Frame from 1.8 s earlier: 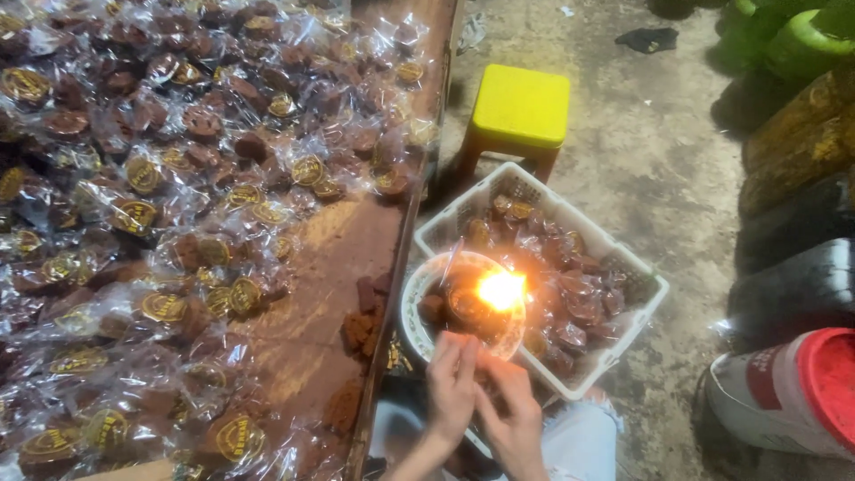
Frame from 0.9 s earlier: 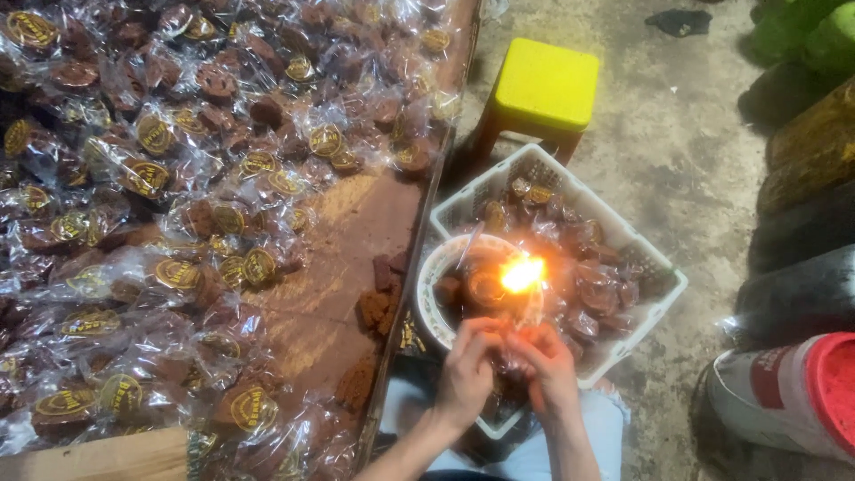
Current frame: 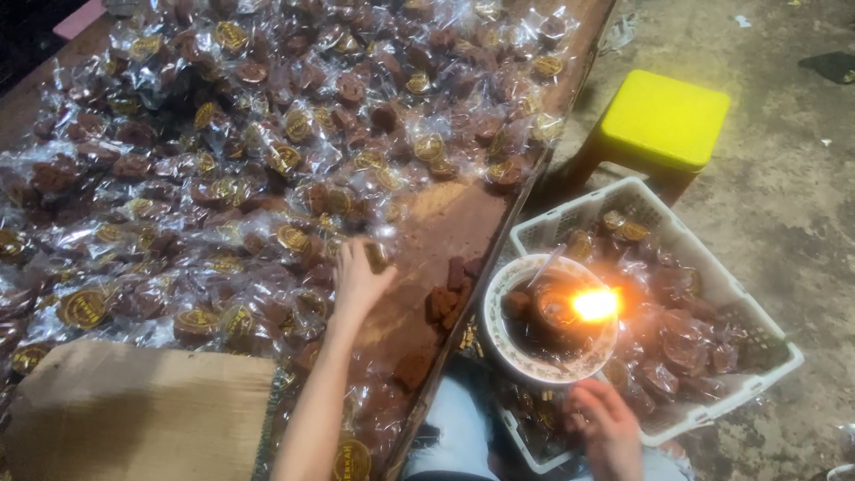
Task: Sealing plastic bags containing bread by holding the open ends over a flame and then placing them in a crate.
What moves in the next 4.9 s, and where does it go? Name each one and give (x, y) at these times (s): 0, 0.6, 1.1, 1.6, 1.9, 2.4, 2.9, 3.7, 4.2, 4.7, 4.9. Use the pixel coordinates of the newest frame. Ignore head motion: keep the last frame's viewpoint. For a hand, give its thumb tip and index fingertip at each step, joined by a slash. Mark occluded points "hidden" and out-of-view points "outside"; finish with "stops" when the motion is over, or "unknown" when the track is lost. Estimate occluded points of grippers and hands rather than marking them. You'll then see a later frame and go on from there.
bagged brown bread with gold label: (375, 255) (560, 371) (542, 391) (559, 373) (565, 346) (588, 388) (684, 353) stops
bagged brown bread with gold label: (393, 233) (393, 233) (393, 233) (393, 233) (393, 233) (393, 233) (379, 238) (571, 361) (566, 381) (586, 361) (586, 356)
left hand: (395, 272)/(370, 244) (558, 375)/(559, 361) (541, 352)/(551, 368) (560, 352)/(557, 332) (566, 375)/(562, 340) (571, 401)/(590, 384) (387, 244)/(383, 220) (558, 378)/(563, 318) (559, 337)/(562, 362) (593, 362)/(573, 339) (592, 379)/(581, 351)
right hand: (584, 399)/(581, 386) (562, 393)/(579, 356) (571, 376)/(565, 383) (571, 358)/(562, 358) (579, 332)/(573, 332) (620, 384)/(635, 380) (627, 399)/(632, 389) (561, 402)/(577, 358) (573, 374)/(589, 363) (592, 339)/(592, 356) (594, 339)/(596, 352)

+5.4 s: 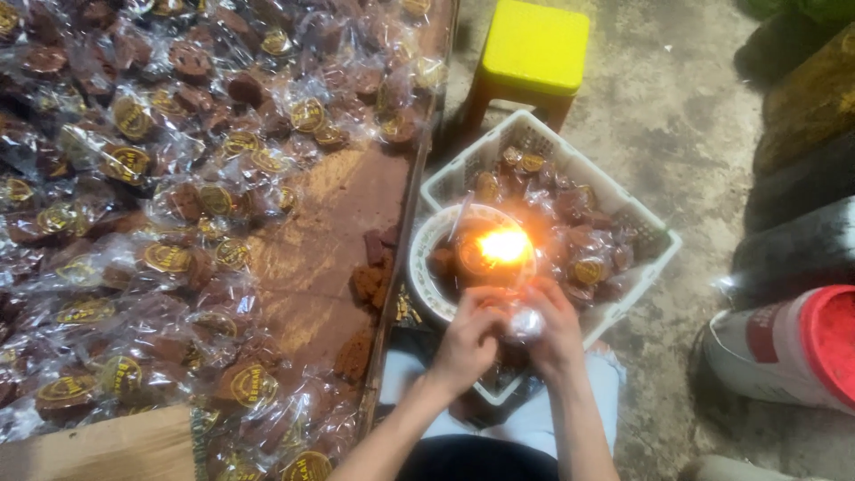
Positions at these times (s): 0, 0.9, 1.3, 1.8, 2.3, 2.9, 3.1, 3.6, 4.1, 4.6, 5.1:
bagged brown bread with gold label: hidden hidden hidden hidden (198, 294) (499, 345) (507, 368) (473, 336) (492, 302) (500, 326) (566, 312)
left hand: (492, 335)/(510, 330) (145, 158)/(151, 133) (4, 340)/outside (233, 276)/(209, 280) (236, 285)/(183, 237) (504, 344)/(508, 328) (510, 355)/(520, 343) (458, 291)/(469, 314) (478, 304)/(478, 288) (484, 329)/(493, 324) (335, 260)/(269, 237)
right hand: (517, 290)/(526, 285) (560, 362)/(559, 352) (557, 362)/(557, 353) (504, 375)/(500, 367) (505, 371)/(501, 362) (515, 322)/(507, 315) (508, 321)/(503, 307) (479, 319)/(488, 309) (505, 280)/(495, 282) (501, 307)/(507, 301) (591, 307)/(597, 298)

